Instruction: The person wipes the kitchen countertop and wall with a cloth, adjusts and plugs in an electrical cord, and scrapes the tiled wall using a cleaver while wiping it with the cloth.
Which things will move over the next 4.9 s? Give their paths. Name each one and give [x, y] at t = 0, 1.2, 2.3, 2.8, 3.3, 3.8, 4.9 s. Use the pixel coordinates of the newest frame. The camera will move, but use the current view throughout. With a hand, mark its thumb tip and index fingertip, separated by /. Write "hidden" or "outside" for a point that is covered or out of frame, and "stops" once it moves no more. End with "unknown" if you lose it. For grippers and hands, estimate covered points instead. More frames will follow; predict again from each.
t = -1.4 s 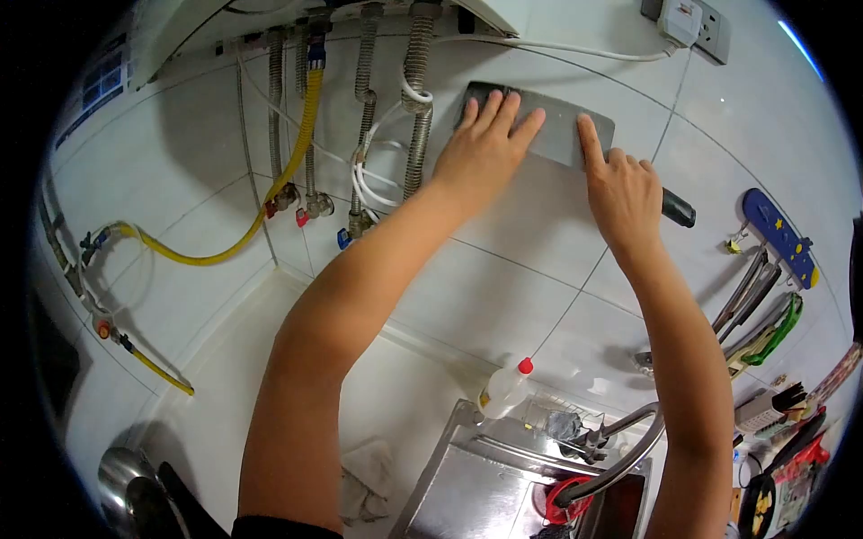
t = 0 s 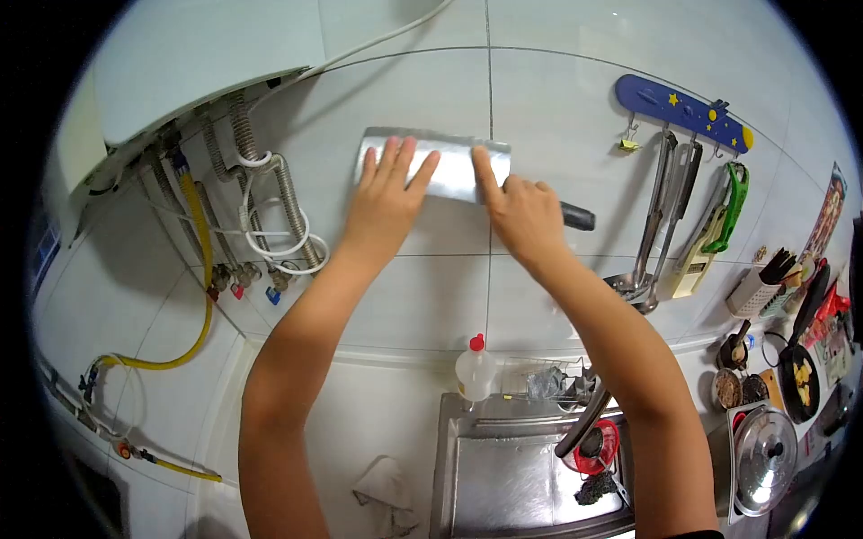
steel cleaver with black handle: [456, 168] [504, 142] [531, 160] [553, 157] [576, 162] [582, 175] [600, 182]
left hand: [405, 180]/[436, 148] [453, 157]/[497, 126] [511, 154]/[542, 151] [531, 151]/[561, 152] [554, 150]/[581, 153] [577, 168]/[599, 169] [589, 175]/[609, 176]
right hand: [502, 191]/[483, 146] [553, 177]/[538, 131] [507, 210]/[551, 185] [521, 205]/[562, 190] [547, 207]/[587, 191] [564, 220]/[600, 204] [568, 222]/[604, 209]

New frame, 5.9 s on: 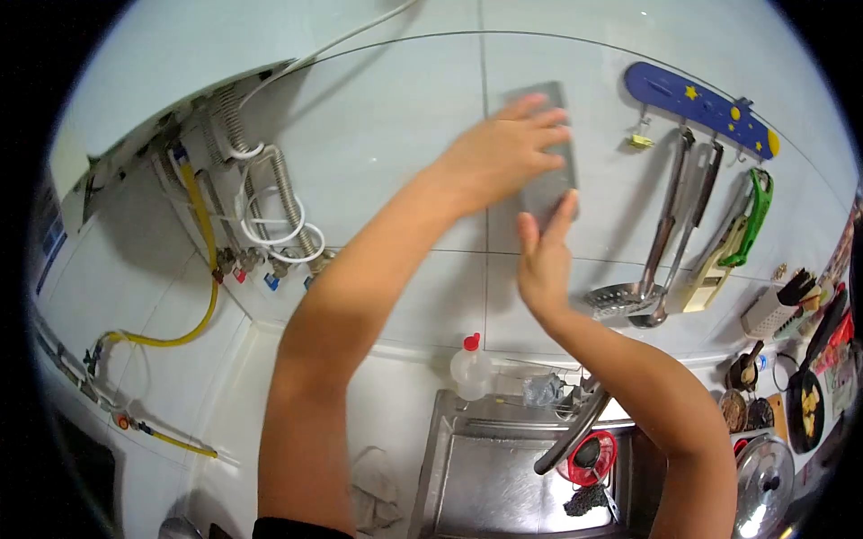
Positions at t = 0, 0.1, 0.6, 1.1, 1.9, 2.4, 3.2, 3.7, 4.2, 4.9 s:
steel cleaver with black handle: [546, 168] [561, 172] [430, 125] [356, 111] [528, 272] [415, 474] [433, 483] [426, 482] [419, 481] [424, 486]
off-white cleaning cloth: [374, 490] [374, 490] [374, 490] [374, 490] [374, 490] [312, 451] [365, 119] [317, 128] [373, 62] [522, 15]
left hand: [529, 162]/[554, 160] [541, 166]/[563, 165] [386, 149]/[411, 115] [328, 160]/[337, 111] [390, 465]/[377, 445] [297, 429]/[284, 413] [418, 103]/[391, 74] [327, 102]/[295, 87] [413, 35]/outside [564, 20]/outside
right hand: [523, 219]/[575, 195] [530, 220]/[581, 198] [457, 170]/[462, 111] [386, 142]/[373, 91] [564, 350]/[578, 286] [442, 508]/[453, 489] [437, 490]/[440, 477] [435, 495]/[437, 483] [433, 483]/[436, 472] [441, 492]/[442, 480]

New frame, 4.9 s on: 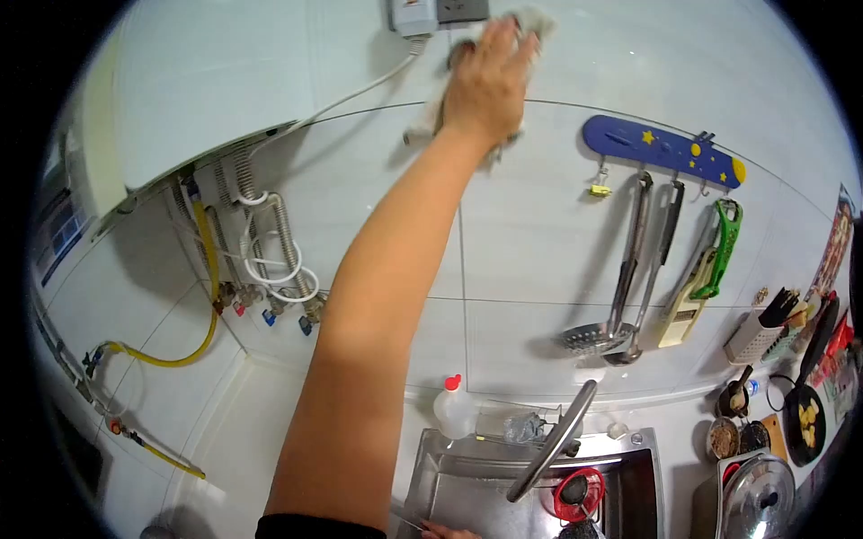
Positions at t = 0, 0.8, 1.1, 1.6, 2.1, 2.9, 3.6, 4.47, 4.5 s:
steel cleaver with black handle: [405, 515] [420, 507] [411, 504] [416, 512] [412, 516] [422, 515] [431, 508] [477, 321] [478, 316]
off-white cleaning cloth: [481, 88] [524, 97] [548, 208] [492, 179] [487, 274] [354, 266] [350, 295] [334, 316] [334, 316]
left hand: [524, 85]/[537, 51] [561, 90]/[583, 51] [544, 217]/[572, 188] [519, 179]/[542, 142] [483, 275]/[517, 272] [382, 254]/[390, 225] [384, 288]/[386, 262] [377, 322]/[371, 296] [377, 321]/[371, 296]
right hand: [421, 520]/[423, 510] [446, 535]/[447, 525] [438, 532]/[440, 522] outside/[445, 529] outside/[444, 532] outside/[449, 529] [451, 537]/[455, 524] [521, 344]/[490, 312] [523, 336]/[491, 305]

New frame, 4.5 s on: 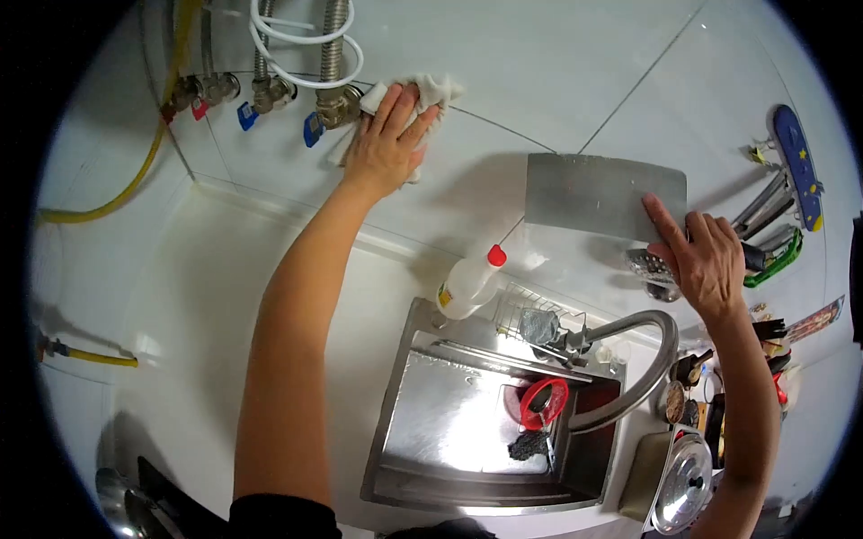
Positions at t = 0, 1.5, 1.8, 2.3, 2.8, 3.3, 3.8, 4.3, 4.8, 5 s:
steel cleaver with black handle: [614, 198] [603, 154] [603, 144] [602, 142] [616, 146] [652, 167] [645, 158] [736, 134] [794, 228] [785, 250]
off-white cleaning cloth: [399, 117] [399, 118] [398, 118] [398, 118] [396, 118] [396, 118] [397, 118] [520, 50] [530, 93] [553, 27]
right hand: [656, 247]/[649, 197] [645, 196]/[643, 151] [643, 195]/[641, 149] [646, 188]/[637, 139] [654, 196]/[651, 147] [689, 206]/[690, 158] [685, 201]/[683, 153] [760, 216]/[770, 179] [798, 308]/[808, 281] [786, 330]/[797, 305]

